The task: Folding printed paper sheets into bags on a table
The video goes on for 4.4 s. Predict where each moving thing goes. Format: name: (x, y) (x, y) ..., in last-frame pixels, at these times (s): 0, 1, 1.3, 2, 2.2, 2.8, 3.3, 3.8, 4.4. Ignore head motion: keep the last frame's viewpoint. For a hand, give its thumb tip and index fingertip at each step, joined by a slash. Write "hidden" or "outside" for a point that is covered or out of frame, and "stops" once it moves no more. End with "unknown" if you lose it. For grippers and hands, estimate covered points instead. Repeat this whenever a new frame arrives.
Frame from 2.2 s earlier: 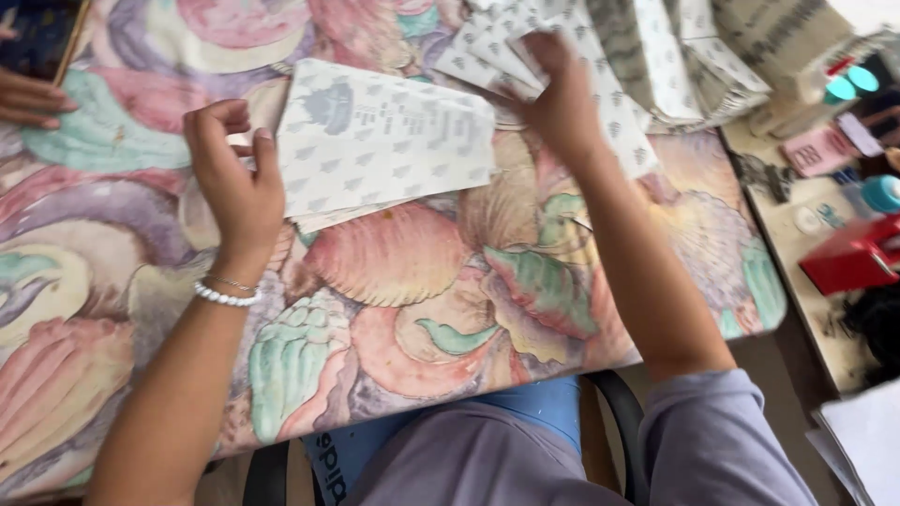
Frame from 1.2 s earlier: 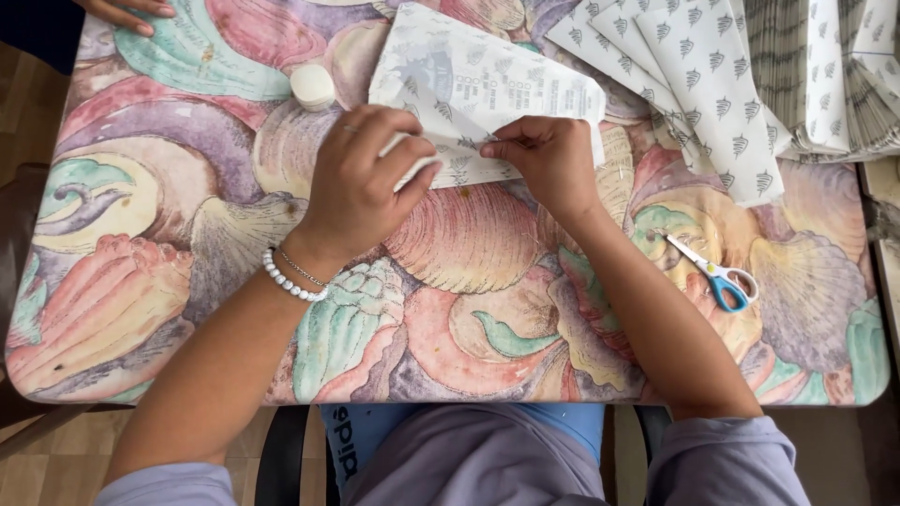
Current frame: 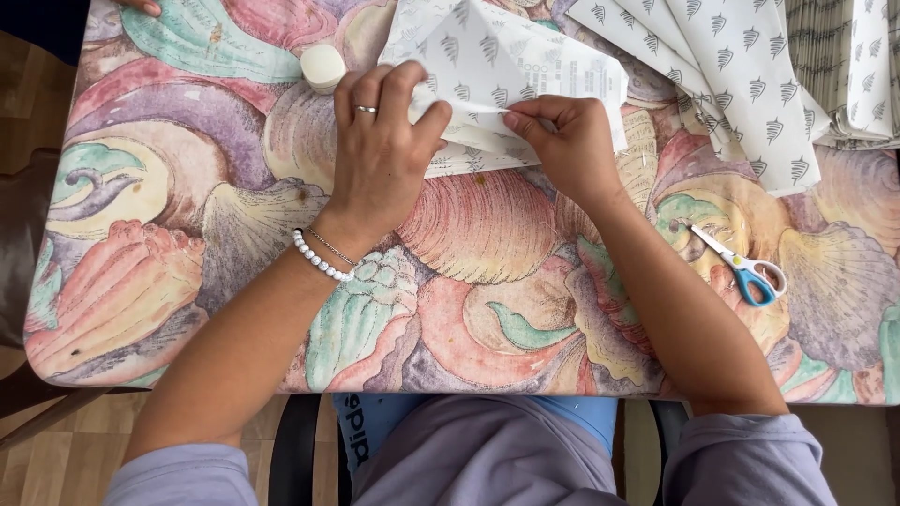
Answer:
white printed paper sheet: (499, 77) (492, 80) (495, 79) (544, 270) (527, 241) (529, 285) (530, 293) (534, 265) (536, 254)
left hand: (449, 132)/(436, 109) (489, 159)/(461, 138) (469, 171)/(471, 151) (475, 276)/(483, 251) (458, 284)/(469, 257) (444, 330)/(448, 306) (434, 334)/(452, 314) (427, 333)/(445, 329) (408, 322)/(429, 314)
right hand: (505, 118)/(503, 109) (508, 117)/(506, 120) (569, 142)/(616, 112) (617, 341)/(707, 331) (644, 314)/(749, 248) (627, 317)/(749, 271) (634, 326)/(779, 294) (629, 315)/(729, 268) (620, 310)/(708, 262)

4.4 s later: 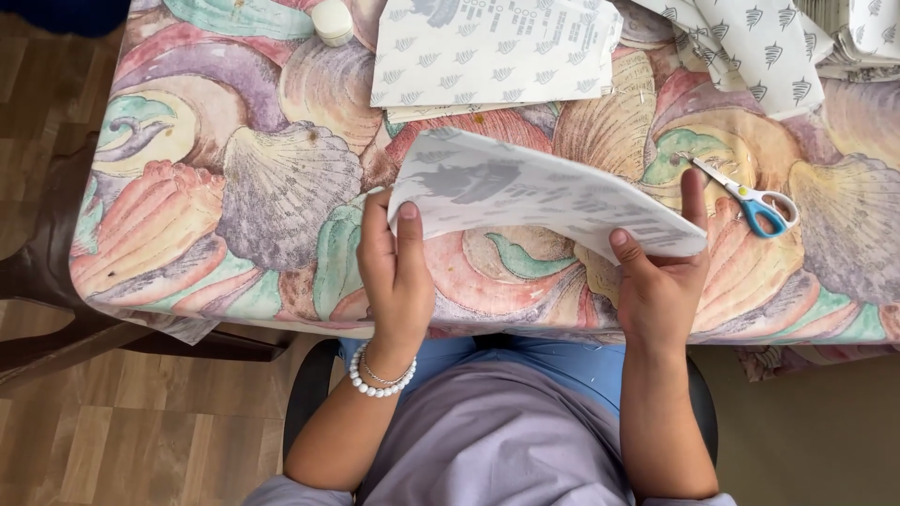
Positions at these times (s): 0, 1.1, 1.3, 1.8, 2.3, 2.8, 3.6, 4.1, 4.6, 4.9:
white printed paper sheet: (534, 190) (540, 182) (533, 181) (517, 199) (514, 210) (514, 261) stops
left hand: (398, 209)/(420, 209) (419, 205)/(432, 198) (421, 206)/(430, 204) (416, 213)/(427, 216) (411, 226)/(428, 226) (424, 175)/(427, 140) (421, 171)/(427, 184) (433, 182)/(434, 190) (433, 179)/(430, 192) (395, 173)/(398, 180)
right hand: (617, 232)/(704, 178) (701, 188)/(810, 141) (612, 162)/(655, 98) (588, 170)/(591, 167) (591, 163)/(597, 171) (511, 181)/(503, 169) (509, 185)/(504, 185) (502, 197)/(504, 194) (503, 193)/(479, 192) (509, 195)/(479, 195)

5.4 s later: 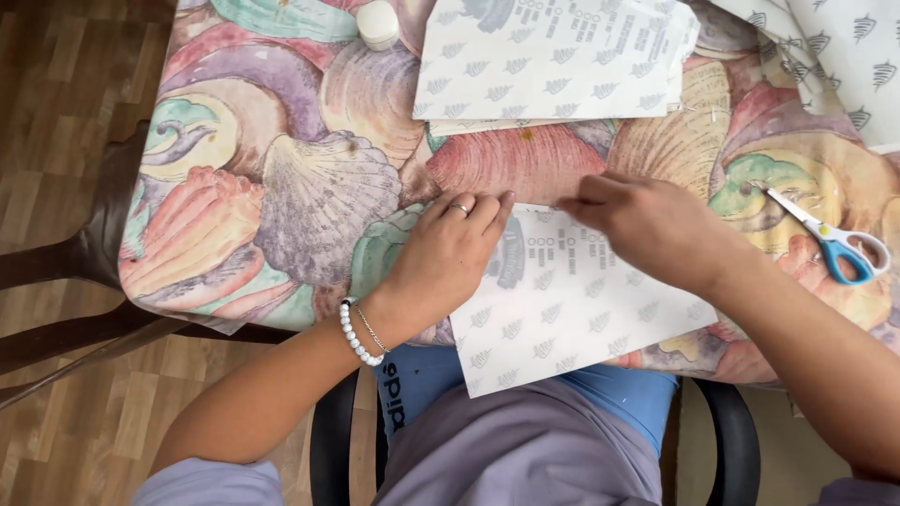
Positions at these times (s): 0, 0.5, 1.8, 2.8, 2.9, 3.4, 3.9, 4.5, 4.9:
white printed paper sheet: (565, 288) (572, 293) (564, 292) (575, 292) (574, 295) (579, 293) (575, 291) (574, 294) (659, 283)
left hand: (482, 230)/(509, 201) (491, 245)/(521, 202) (517, 243)/(539, 215) (547, 247)/(600, 210) (544, 247)/(600, 208) (544, 247)/(604, 211) (537, 241)/(594, 212) (559, 232)/(584, 191) (600, 229)/(611, 213)
right hand: (595, 214)/(571, 211) (678, 228)/(626, 209) (653, 243)/(633, 227) (659, 238)/(649, 226) (664, 234)/(689, 245) (720, 230)/(677, 223) (762, 256)/(696, 231) (779, 318)/(801, 267) (798, 310)/outside

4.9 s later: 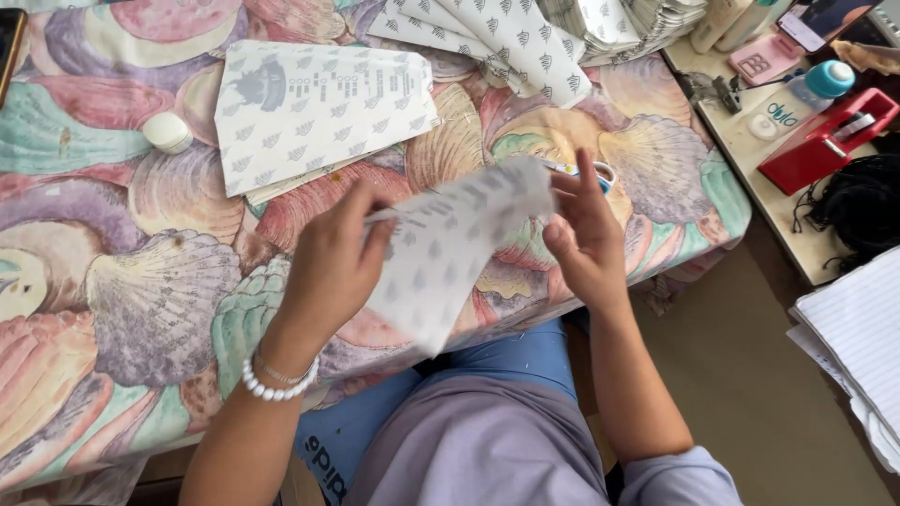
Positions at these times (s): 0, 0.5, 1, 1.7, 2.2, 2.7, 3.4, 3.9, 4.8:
white printed paper sheet: (450, 246) (380, 242) (451, 258) (428, 251) (449, 240) (454, 244) (449, 246) stops
left hand: (390, 225)/(392, 210) (329, 272)/(321, 267) (278, 297)/(239, 214) (329, 251)/(340, 244) (357, 309)/(367, 300) (369, 320)/(373, 315) (364, 322)/(373, 319) (359, 326)/(365, 330) (357, 329)/(362, 333)
right hand: (542, 226)/(584, 152) (439, 257)/(441, 236) (484, 205)/(414, 181) (416, 215)/(384, 168) (411, 328)/(406, 309) (417, 296)/(420, 294) (452, 286)/(447, 287) (495, 271)/(485, 269) (494, 271)/(488, 266)

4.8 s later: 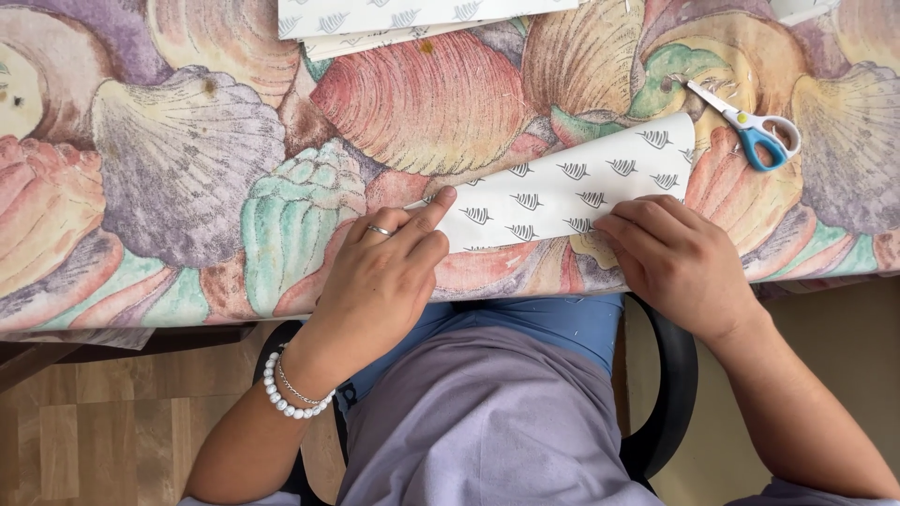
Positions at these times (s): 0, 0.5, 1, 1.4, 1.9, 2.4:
left hand: (422, 258)/(428, 265) (427, 261)/(432, 263) (429, 260)/(447, 254) (441, 256)/(440, 265) (455, 249)/(466, 241) (455, 258)/(461, 243)
right hand: (606, 231)/(601, 222) (517, 204)/(509, 172) (639, 151)/(649, 110) (621, 219)/(609, 222) (659, 216)/(643, 214) (488, 237)/(476, 185)

